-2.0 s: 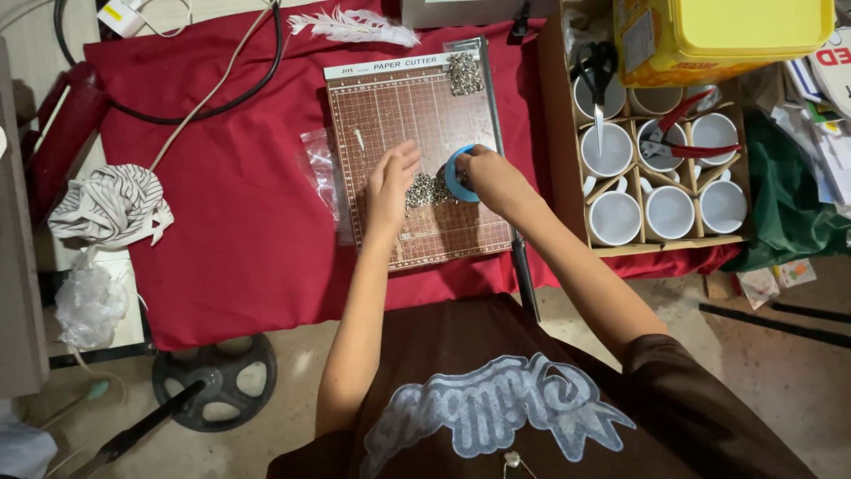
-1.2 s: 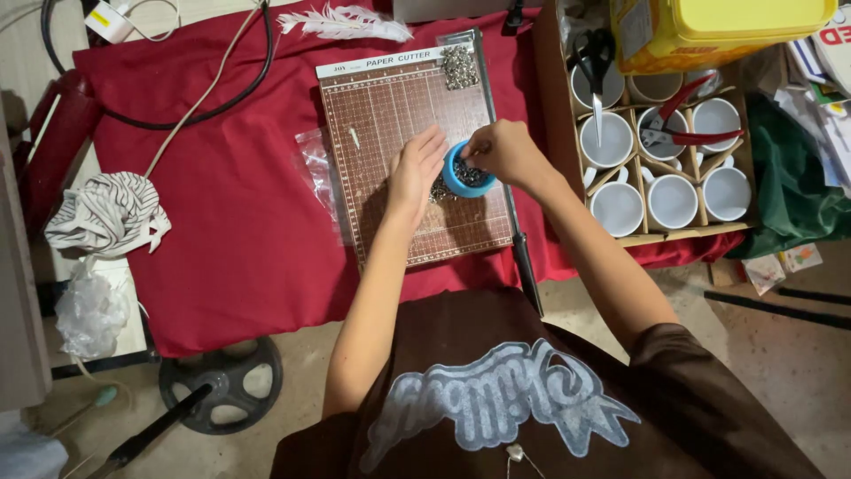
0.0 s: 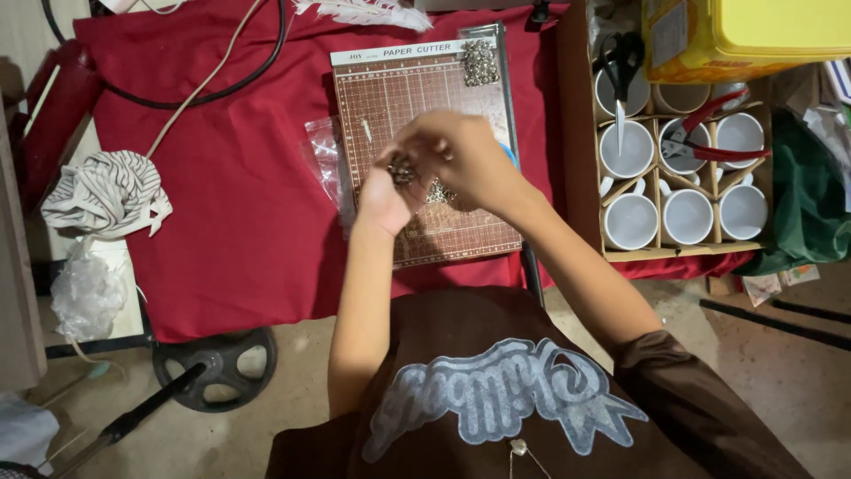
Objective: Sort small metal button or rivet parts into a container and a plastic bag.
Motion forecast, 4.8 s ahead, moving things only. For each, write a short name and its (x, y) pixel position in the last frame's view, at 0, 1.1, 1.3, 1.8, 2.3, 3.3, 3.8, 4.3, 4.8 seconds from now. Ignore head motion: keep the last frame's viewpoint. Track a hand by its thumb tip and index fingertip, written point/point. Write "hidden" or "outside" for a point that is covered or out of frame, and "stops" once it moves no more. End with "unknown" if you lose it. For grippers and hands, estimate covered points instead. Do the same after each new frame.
handful of small metal rivets: (402, 169) (386, 192) (385, 195) (374, 194) (377, 191) (375, 185) (382, 189) (384, 186) (377, 184)
left hand: (395, 141)/(422, 138) (374, 157)/(404, 137) (377, 160)/(408, 141) (362, 159)/(387, 135) (363, 157)/(391, 134) (346, 150)/(391, 127) (352, 152)/(401, 131) (355, 150)/(404, 128) (344, 148)/(393, 123)
right hand: (414, 158)/(398, 145) (400, 204)/(404, 179) (396, 202)/(398, 186) (435, 174)/(437, 166) (455, 182)/(455, 162) (435, 178)/(440, 169) (410, 184)/(415, 173) (398, 194)/(403, 182) (394, 199)/(398, 183)

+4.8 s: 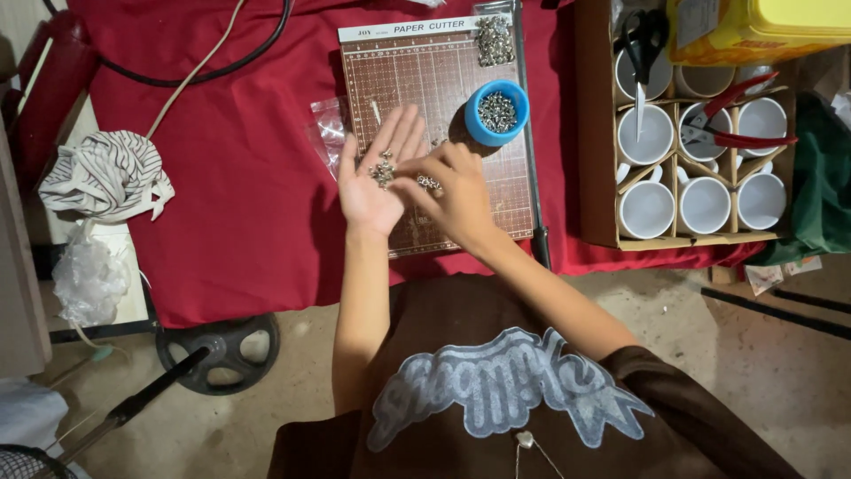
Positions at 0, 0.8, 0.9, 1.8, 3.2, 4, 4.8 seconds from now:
left hand: (347, 133)/(400, 107) (365, 135)/(416, 110) (362, 135)/(411, 109) (352, 133)/(387, 105) stops
right hand: (399, 188)/(403, 171) (404, 178)/(410, 167) (415, 169)/(420, 161) (425, 184)/(444, 176) (429, 180)/(435, 167) (434, 179)/(433, 162) (412, 185)/(421, 171)

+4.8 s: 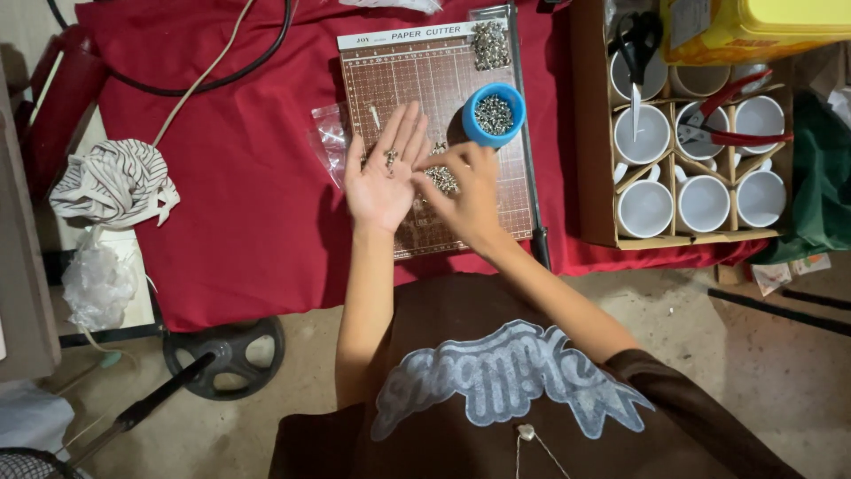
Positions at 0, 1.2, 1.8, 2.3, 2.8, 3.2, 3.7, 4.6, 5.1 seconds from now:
small clear plastic bag: (330, 144) (330, 144) (330, 144) (326, 152) (303, 150) (380, 125) (440, 115) (426, 123) (431, 88)
left hand: (355, 133)/(404, 105) (521, 69)/(512, 98) (386, 82)/(389, 65) (342, 169)/(308, 156) (316, 172)/(316, 168) (379, 135)/(381, 130) (429, 180)/(421, 158) (410, 181)/(402, 143) (419, 157)/(414, 143)
right hand: (416, 181)/(425, 167) (514, 192)/(513, 186) (466, 194)/(478, 163) (408, 180)/(406, 163) (421, 171)/(414, 156) (397, 101)/(383, 98) (438, 109)/(433, 117) (448, 84)/(454, 101) (438, 151)/(434, 148)

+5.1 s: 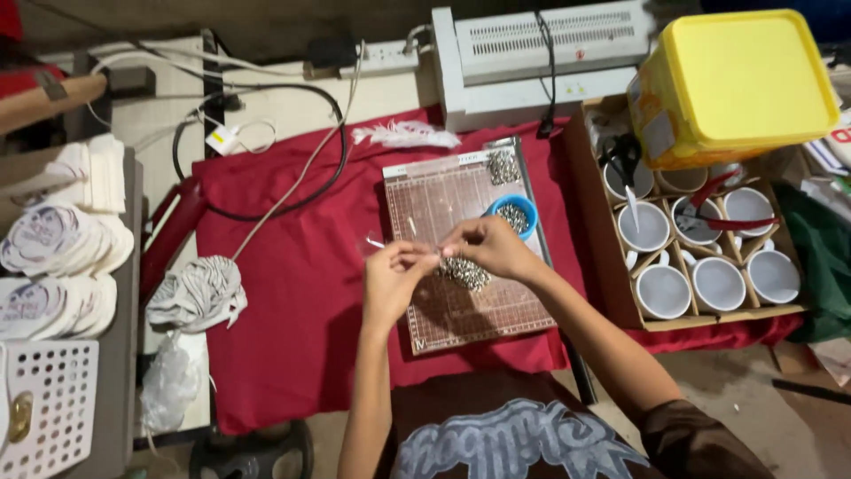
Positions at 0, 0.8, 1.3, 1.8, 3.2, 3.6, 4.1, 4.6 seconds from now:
small clear plastic bag: (433, 206) (442, 230) (438, 233) (415, 231) (419, 239) stops
heap of small metal rivets: (464, 271) (464, 271) (464, 271) (457, 260) (452, 255) (470, 256) (479, 260) (483, 255)
left hand: (432, 259)/(427, 249) (440, 242)/(427, 246) (458, 259)/(423, 205) (437, 248)/(402, 219) (437, 257)/(405, 230) stops
right hand: (446, 253)/(443, 251) (442, 264)/(451, 199) (461, 234)/(459, 210) (444, 286)/(447, 243) (441, 237)/(449, 242) (471, 224)/(474, 242) (484, 243)/(467, 244) (483, 240)/(466, 238)

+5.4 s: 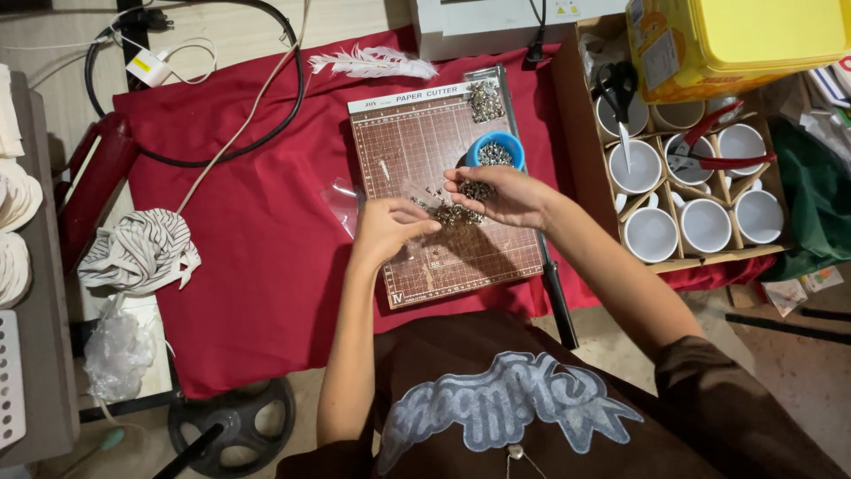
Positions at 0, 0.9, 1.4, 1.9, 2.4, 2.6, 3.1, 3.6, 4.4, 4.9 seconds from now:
small clear plastic bag: (410, 242) (425, 254) (430, 263) (431, 265) (433, 251) (434, 250) (434, 240) (436, 236) (432, 231) (428, 221)
heap of small metal rivets: (476, 190) (458, 200) (457, 203) (452, 203) (443, 204) (442, 204) (437, 202) (442, 194) (444, 192) (442, 184)
left hand: (435, 227)/(422, 219) (453, 244)/(444, 225) (458, 236)/(455, 233) (464, 238)/(453, 234) (449, 248)/(431, 204) (443, 246)/(426, 204) (449, 238)/(424, 206) (451, 241)/(431, 224) (448, 239)/(430, 217) (450, 226)/(426, 210)
right hand: (466, 169)/(447, 177) (452, 219)/(433, 224) (450, 220)/(440, 229) (452, 237)/(438, 232) (435, 226)/(428, 225) (439, 230)/(432, 226) (435, 227)/(428, 225) (443, 224)/(432, 220) (449, 220)/(429, 213) (441, 210)/(420, 203)

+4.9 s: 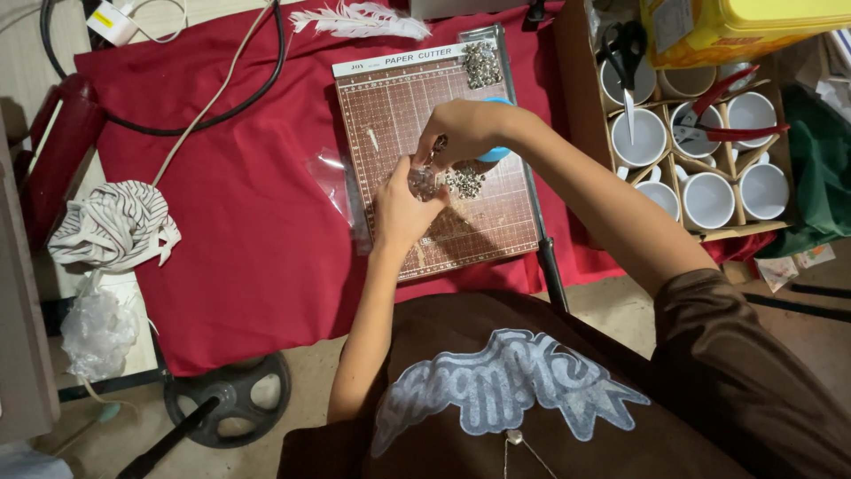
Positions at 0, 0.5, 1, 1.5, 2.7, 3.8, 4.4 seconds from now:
small clear plastic bag: (424, 185) (426, 178) (432, 176) (427, 174) (376, 179) (379, 188) (384, 185)
heap of small metal rivets: (439, 144) (436, 141) (431, 172) (427, 175) (378, 189) (380, 202) (386, 202)
left hand: (447, 190)/(422, 172) (451, 181)/(424, 158) (460, 177)/(430, 153) (454, 171)/(414, 120) (398, 170)/(371, 159) (402, 178)/(381, 167) (409, 183)/(374, 164)
right hand: (438, 172)/(416, 165) (438, 162)/(420, 159) (436, 154)/(420, 152) (419, 143)/(407, 148) (416, 215)/(435, 157) (440, 209)/(460, 165) (439, 204)/(448, 166)

